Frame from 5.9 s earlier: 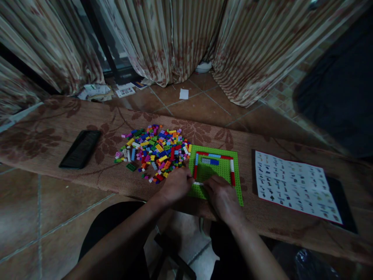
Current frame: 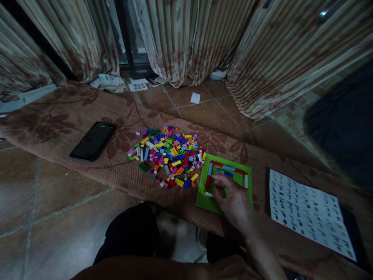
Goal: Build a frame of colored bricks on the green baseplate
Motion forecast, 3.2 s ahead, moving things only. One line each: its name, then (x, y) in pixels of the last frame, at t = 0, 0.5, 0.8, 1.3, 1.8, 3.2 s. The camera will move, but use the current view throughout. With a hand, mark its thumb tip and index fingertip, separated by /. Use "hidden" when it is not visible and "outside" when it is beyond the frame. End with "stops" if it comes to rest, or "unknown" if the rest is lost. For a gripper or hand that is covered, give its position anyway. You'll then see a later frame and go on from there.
small green brick: hidden hidden (220, 181) (235, 182) (228, 186) hidden
right hand: (217, 188)/(211, 178) (215, 189)/(207, 179) (223, 183)/(222, 174) (237, 185)/(234, 177) (230, 189)/(225, 182) (219, 183)/(215, 185)

